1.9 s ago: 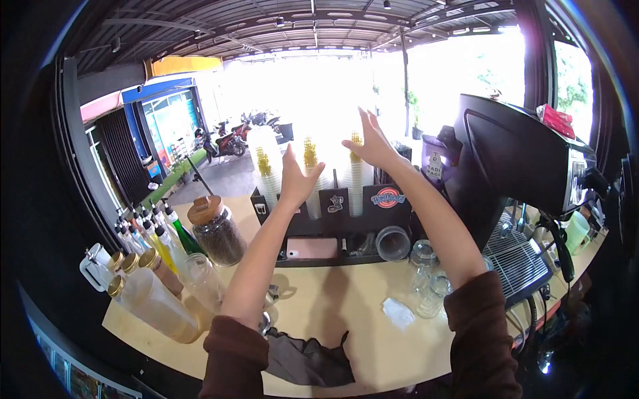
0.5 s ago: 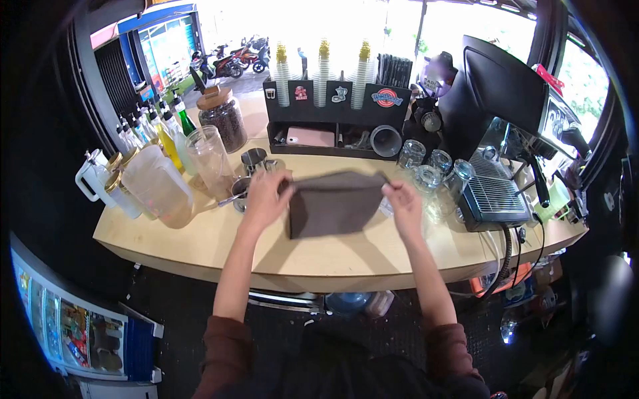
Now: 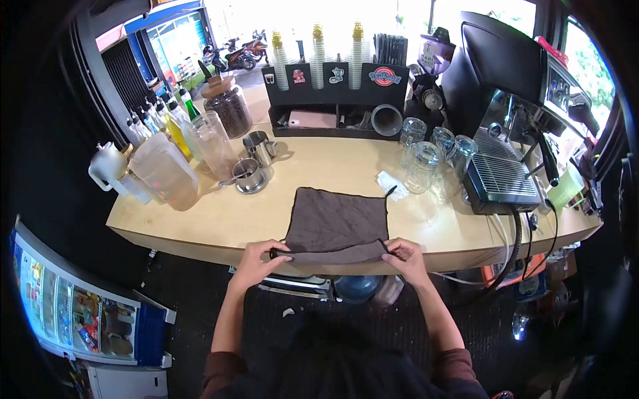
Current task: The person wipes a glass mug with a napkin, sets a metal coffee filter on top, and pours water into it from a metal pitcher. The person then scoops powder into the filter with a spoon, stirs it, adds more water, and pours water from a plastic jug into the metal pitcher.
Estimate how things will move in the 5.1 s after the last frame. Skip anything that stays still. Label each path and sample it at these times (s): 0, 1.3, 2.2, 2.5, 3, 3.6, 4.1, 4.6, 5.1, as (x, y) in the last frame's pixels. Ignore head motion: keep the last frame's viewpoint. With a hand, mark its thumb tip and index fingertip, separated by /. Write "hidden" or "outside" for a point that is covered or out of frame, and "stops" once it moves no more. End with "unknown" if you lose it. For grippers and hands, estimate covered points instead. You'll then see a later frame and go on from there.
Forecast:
dark brown cloth: (336, 226) (396, 182) (434, 219) (437, 226) (433, 225) stops
clear glass mug: (422, 167) (422, 167) (422, 167) (422, 167) (425, 170) (364, 186) (323, 193) stops
white paper napkin: (391, 185) (391, 185) (391, 185) (391, 185) (391, 185) (391, 185) (391, 185) (368, 169) (336, 149)
left hand: (286, 259)/(285, 251) (348, 148)/(347, 144) (415, 241)/(414, 215) (422, 190)/(419, 172) (432, 178)/(428, 144) (358, 205)/(334, 180) (316, 215)/(287, 173) (330, 210)/(302, 171) (328, 210)/(301, 185)
right hand: (383, 257)/(385, 250) (460, 178)/(455, 172) (420, 227)/(429, 208) (415, 224)/(422, 206) (415, 225)/(423, 207) (384, 200)/(384, 186) (316, 208)/(325, 167) (359, 197)/(360, 170) (342, 156)/(335, 147)

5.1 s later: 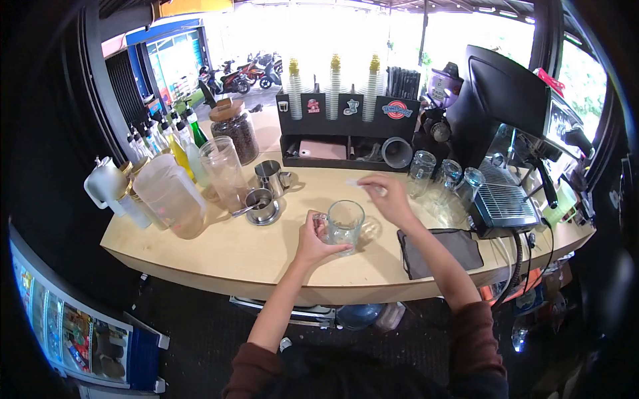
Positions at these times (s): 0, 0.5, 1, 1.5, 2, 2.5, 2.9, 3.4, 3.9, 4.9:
clear glass mug: (344, 226) (346, 230) (346, 230) (367, 233) (386, 254) (392, 262) (388, 259) (382, 275) (371, 245) (390, 244)
white paper napkin: (359, 185) (339, 204) (353, 218) (366, 235) (380, 205) (395, 214) (397, 249) (408, 212) (405, 222) (438, 221)
left hand: (349, 244)/(322, 219) (351, 246)/(323, 226) (353, 246)/(324, 231) (377, 251)/(347, 245) (360, 214)/(357, 237) (355, 216)/(356, 244) (376, 238)/(363, 255) (353, 235)/(347, 257) (339, 218)/(346, 235) (365, 232)/(373, 249)
right hand: (366, 191)/(358, 183) (361, 207)/(348, 203) (371, 226)/(356, 219) (375, 227)/(365, 226) (403, 228)/(388, 210) (407, 238)/(392, 225) (404, 247)/(388, 239) (416, 215)/(407, 207) (393, 246)/(391, 223) (424, 248)/(425, 225)

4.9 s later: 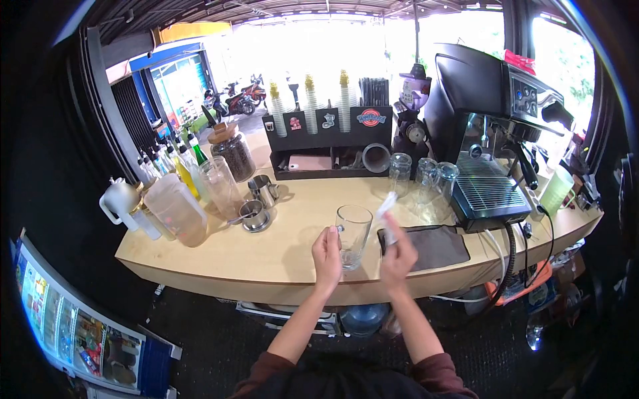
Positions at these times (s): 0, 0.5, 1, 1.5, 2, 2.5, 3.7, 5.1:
clear glass mug: (352, 236) (346, 251) (319, 230) (314, 228) (309, 226) (309, 226) (327, 228) (300, 222)
white paper napkin: (386, 209) (352, 241) (371, 218) (358, 229) (345, 260) (342, 225) hidden (398, 208)
left hand: (329, 227)/(339, 242) (327, 223)/(326, 245) (292, 218)/(294, 236) (292, 222)/(295, 231) (335, 257)/(337, 247) (303, 244)/(284, 224) (331, 239)/(310, 225) (242, 222)/(252, 204)
right hand: (386, 239)/(382, 216) (369, 234)/(360, 209) (389, 214)/(377, 213) (367, 229)/(362, 227) (349, 255)/(348, 241) (343, 222)/(343, 219) (338, 211)/(331, 206) (287, 236)/(302, 208)

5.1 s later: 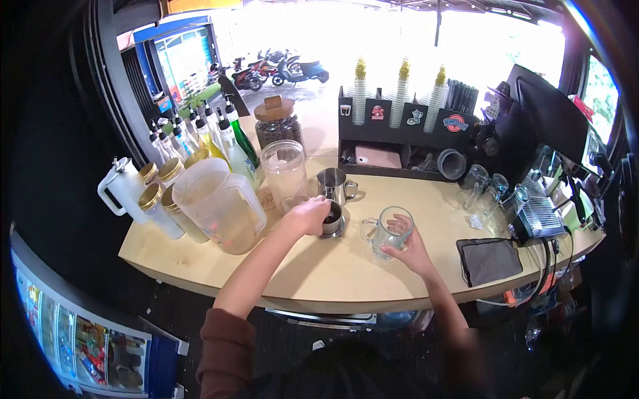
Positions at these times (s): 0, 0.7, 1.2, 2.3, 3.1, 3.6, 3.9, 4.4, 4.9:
clear glass mug: (391, 232) (393, 233) (394, 233) (397, 245) stops
metal coffee filter: (330, 219) (334, 222) (365, 195) (411, 215) (402, 211) stops
small metal spoon: hidden hidden hidden hidden (418, 224) (449, 203) (448, 199) (425, 230) (415, 239)
left hand: (317, 229)/(327, 205) (325, 232)/(331, 202) (362, 207)/(352, 172) (429, 219)/(386, 194) (404, 232)/(392, 193) (404, 233)/(388, 192) (391, 228)/(366, 188) (346, 198)/(328, 172) (353, 187)/(319, 159)
right hand: (382, 250)/(395, 216) (383, 252)/(396, 218) (383, 251)/(396, 218) (384, 251)/(392, 220) (424, 243)/(423, 219) (456, 213)/(455, 202) (460, 213)/(456, 205) (425, 245)/(424, 235) (422, 256)/(418, 247)

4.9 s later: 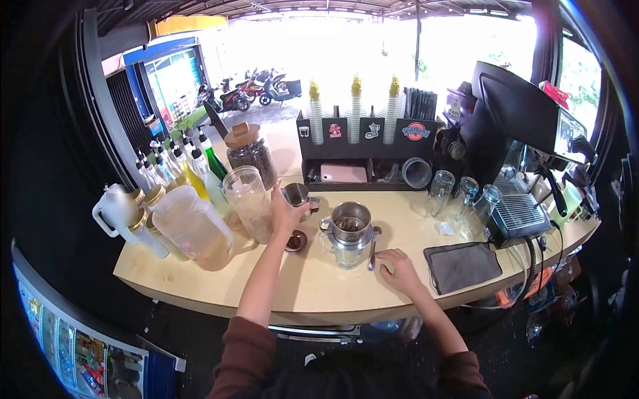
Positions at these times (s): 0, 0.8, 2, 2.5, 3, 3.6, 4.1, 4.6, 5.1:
small metal pitcher: (296, 199) (291, 243) (388, 194) (377, 189) (374, 188) (372, 187) (365, 182) (356, 184) (371, 184)
left hand: (311, 204)/(279, 180) (314, 257)/(262, 207) (356, 246)/(340, 215) stops
right hand: (383, 266)/(378, 258) (328, 270)/(330, 254) (400, 176)/(413, 178) (383, 175)/(396, 171) (377, 174)/(391, 172) (374, 174)/(389, 172) (369, 169)/(385, 168) (359, 172)/(373, 168) (375, 171)/(388, 169)

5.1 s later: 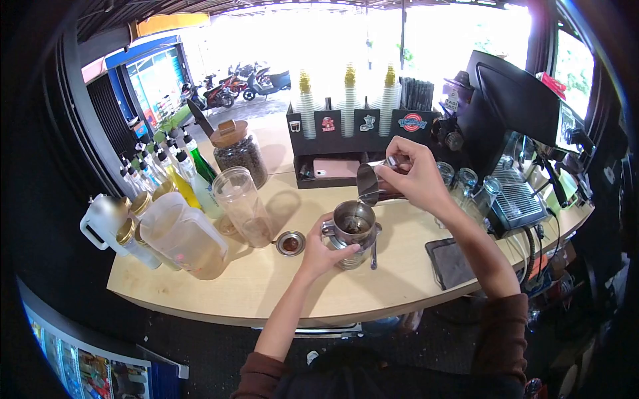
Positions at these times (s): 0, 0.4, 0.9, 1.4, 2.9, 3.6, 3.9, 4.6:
metal coffee filter: (353, 222) (353, 223) (353, 224) hidden (353, 223) (355, 214) stops
small metal spoon: (374, 250) (374, 250) (374, 250) (374, 250) (377, 251) (398, 212) (367, 214) (369, 218)
small metal pitcher: (376, 184) (387, 188) (364, 189) (374, 203) (424, 214) stops
right hand: (380, 169)/(394, 166) (391, 173)/(406, 170) (370, 174)/(385, 171) (380, 189)/(395, 183) (375, 253)/(378, 250) (409, 213)/(408, 208) (383, 232)/(377, 214) (391, 236)/(392, 231)

